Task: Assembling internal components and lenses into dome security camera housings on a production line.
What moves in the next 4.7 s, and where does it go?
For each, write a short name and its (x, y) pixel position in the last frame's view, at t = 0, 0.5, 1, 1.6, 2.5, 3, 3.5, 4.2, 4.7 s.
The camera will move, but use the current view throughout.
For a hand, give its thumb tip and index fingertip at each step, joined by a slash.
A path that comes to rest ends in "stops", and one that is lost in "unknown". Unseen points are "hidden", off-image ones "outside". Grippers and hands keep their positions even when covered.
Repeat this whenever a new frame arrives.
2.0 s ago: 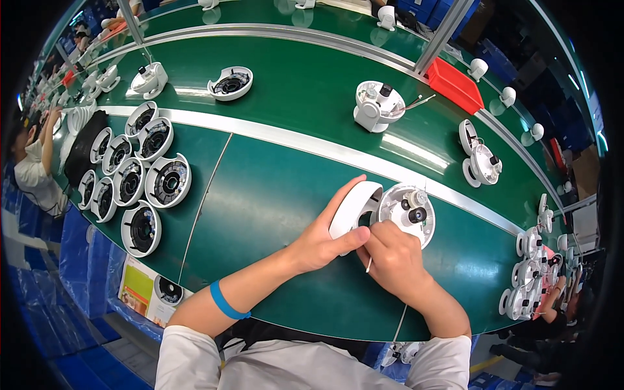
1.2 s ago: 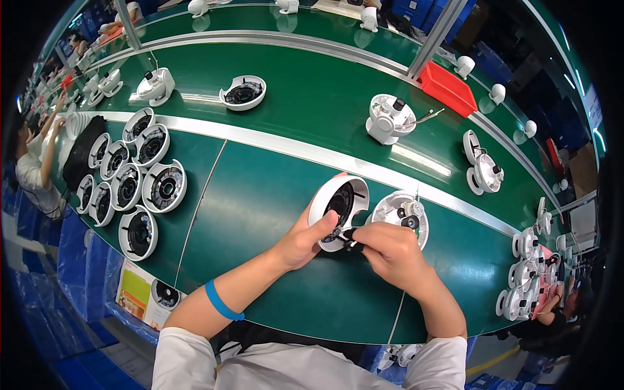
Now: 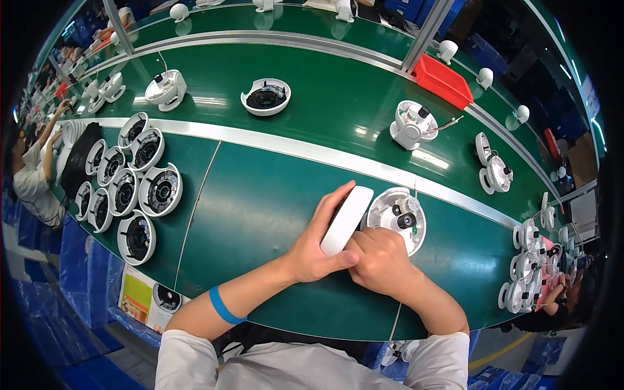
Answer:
white dome cover with black insert: (347, 220) (325, 204) (338, 211) (342, 211) (344, 153) (417, 116) stops
white camera base with lens and wires: (397, 220) (392, 213) (387, 214) (387, 214) (377, 184) (429, 141) stops
white dome cover with black insert: (265, 97) (265, 97) (265, 97) (265, 97) (265, 97) (277, 151) (280, 193) (284, 196) (274, 194)
white camera base with lens and wires: (413, 124) (413, 124) (413, 124) (413, 124) (413, 124) (438, 149) (416, 185) (383, 207) (393, 206)
left hand: (356, 262)/(343, 180) (297, 191)/(329, 177) (327, 203)/(339, 178) (341, 215)/(342, 181) (313, 128)/(327, 133) (275, 159)/(267, 137) (268, 169)/(283, 167) (279, 166)/(309, 171) (278, 166)/(312, 172)
right hand: (348, 252)/(346, 242) (368, 220)/(363, 205) (346, 245)/(342, 232) (346, 245)/(347, 239) (389, 171)/(386, 157) (444, 133)/(446, 130) (435, 191)/(426, 176) (368, 205)/(365, 189) (360, 204)/(356, 192)

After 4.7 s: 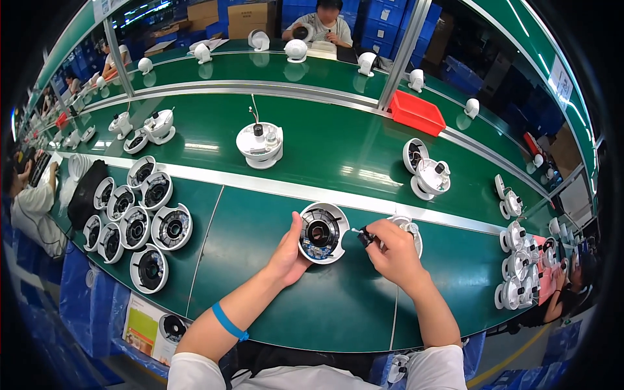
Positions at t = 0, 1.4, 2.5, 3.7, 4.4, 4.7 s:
white dome cover with black insert: (322, 233) (284, 225) (265, 223) (256, 218) (248, 212) (249, 215)
white camera base with lens and wires: (402, 239) (363, 239) stops
left hand: (295, 212)/(324, 215) (267, 203)/(304, 210) (276, 244)/(291, 203) (249, 211)/(274, 197) (239, 225)/(261, 192) (237, 234)/(256, 191)
right hand: (372, 241)/(367, 230) (335, 262)/(320, 253) (299, 254)/(294, 247) (273, 253)/(268, 240) (270, 248)/(267, 238) (269, 250)/(264, 241)

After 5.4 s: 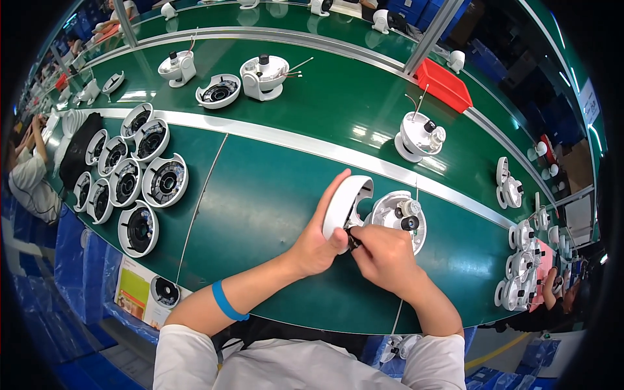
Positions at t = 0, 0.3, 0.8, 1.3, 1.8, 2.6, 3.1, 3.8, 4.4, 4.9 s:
white dome cover with black insert: (347, 208) (329, 200) (329, 201) (324, 207) (305, 213) (355, 102) (381, 91) stops
white camera base with lens and wires: (398, 220) (393, 212) (366, 213) (366, 213) (366, 213) (351, 133) (380, 117) stops
white camera base with lens and wires: (420, 136) (420, 136) (420, 136) (420, 136) (420, 136) (420, 136) (432, 157) (456, 217) stops
white dome cover with black insert: (218, 92) (218, 92) (218, 92) (218, 92) (218, 92) (218, 92) (218, 92) (198, 166) (138, 169) (99, 161)
white camera base with lens and wires: (264, 77) (264, 77) (264, 77) (264, 77) (264, 77) (264, 77) (264, 77) (264, 77) (308, 127) (333, 172)
left hand: (340, 237)/(343, 172) (311, 186)/(333, 172) (332, 207)/(335, 174) (324, 213)/(330, 179) (303, 223)/(312, 177) (246, 120)/(259, 120) (223, 116)/(233, 109) (243, 148)/(239, 120) (205, 150)/(222, 147) (176, 138)/(214, 140)
right hand: (360, 245)/(356, 233) (367, 222)/(362, 209) (339, 239)/(337, 230) (332, 246)/(331, 239) (318, 241)/(321, 241) (362, 118)/(362, 112) (441, 152)/(447, 146) (339, 108)/(336, 87) (307, 112)/(309, 103) (229, 199)/(219, 161)

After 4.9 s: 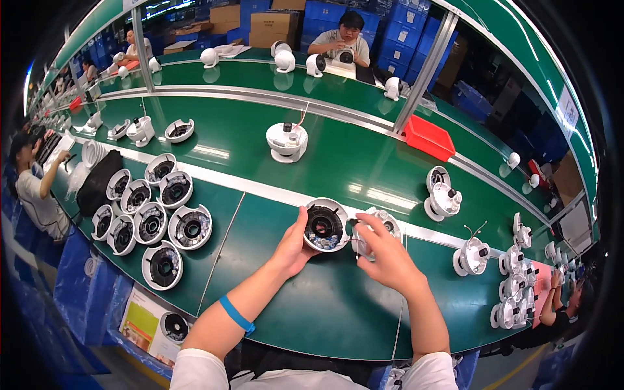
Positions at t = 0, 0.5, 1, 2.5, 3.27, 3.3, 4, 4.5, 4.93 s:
white dome cover with black insert: (325, 225) (312, 223) (305, 222) (271, 198) (259, 194) stops
left hand: (301, 207)/(326, 211) (291, 201)/(321, 205) (294, 201)/(319, 207) (283, 220)/(295, 183) (264, 193)/(282, 180) (264, 194)/(281, 180) (271, 204)/(279, 176) (262, 184)/(279, 182) (263, 184)/(280, 187)
right hand: (363, 257)/(357, 230) (349, 245)/(341, 233) (339, 244)/(333, 231) (301, 235)/(297, 227) (288, 235)/(280, 221) (286, 235)/(278, 221) (281, 229)/(282, 226) (298, 214)/(290, 200) (295, 224)/(286, 213)

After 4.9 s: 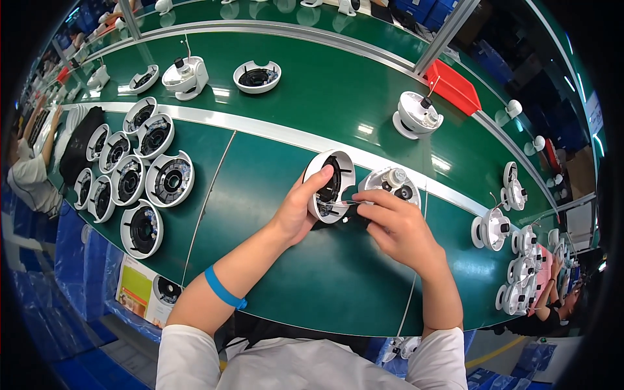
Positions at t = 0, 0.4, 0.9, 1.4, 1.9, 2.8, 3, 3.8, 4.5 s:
white dome cover with black insert: (330, 186) (329, 186) (328, 181) (326, 176) (305, 174) (341, 55) stops
white camera base with lens and wires: (390, 192) (390, 192) (390, 192) (390, 192) (357, 200) (364, 85) stops
white dome cover with black insert: (256, 76) (256, 76) (256, 76) (256, 76) (256, 76) (260, 79) (226, 100) (124, 172) (82, 167)
white camera base with lens and wires: (417, 115) (417, 115) (417, 115) (417, 115) (417, 115) (444, 130) (437, 129) (363, 180) (333, 186)
left hand: (327, 167)/(341, 164) (327, 169)/(339, 161) (328, 172)/(340, 157) (330, 176)/(336, 157) (293, 153)/(312, 148) (271, 98)/(269, 95) (239, 112)/(229, 94) (178, 150)/(210, 144) (150, 152)/(200, 147)
right hand: (370, 226)/(359, 211) (359, 220)/(354, 207) (340, 212)/(336, 197) (334, 214)/(332, 207) (361, 203)/(363, 189) (446, 105)/(464, 105) (443, 119)/(452, 110) (296, 215)/(267, 173) (210, 222)/(205, 208)

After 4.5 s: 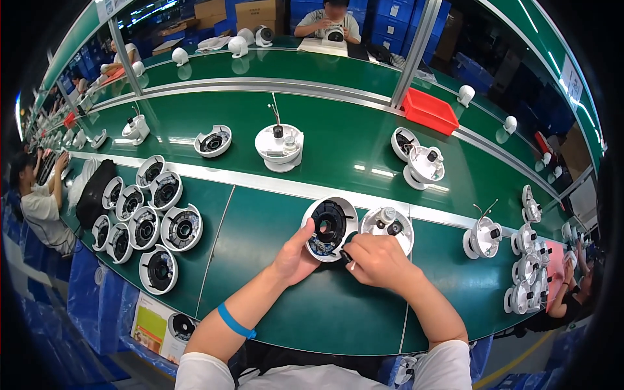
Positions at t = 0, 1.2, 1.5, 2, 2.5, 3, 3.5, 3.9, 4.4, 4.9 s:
white dome cover with black insert: (330, 228) (292, 221) (282, 219) (287, 219) (285, 215) (273, 211) (263, 207) (267, 215) (273, 215) (258, 211)
white camera base with lens and wires: (387, 230) (387, 230) (387, 230) (387, 230) (387, 230) (387, 230) (347, 222) (298, 208) (298, 208) (278, 209)
right hand: (351, 262)/(354, 252) (322, 246)/(318, 240) (312, 251)/(303, 240) (312, 258)/(303, 243) (308, 253)/(302, 238) (304, 246)/(297, 235) (309, 226)/(303, 213) (291, 235)/(286, 225) (285, 244)/(282, 239) (281, 230)/(282, 219)

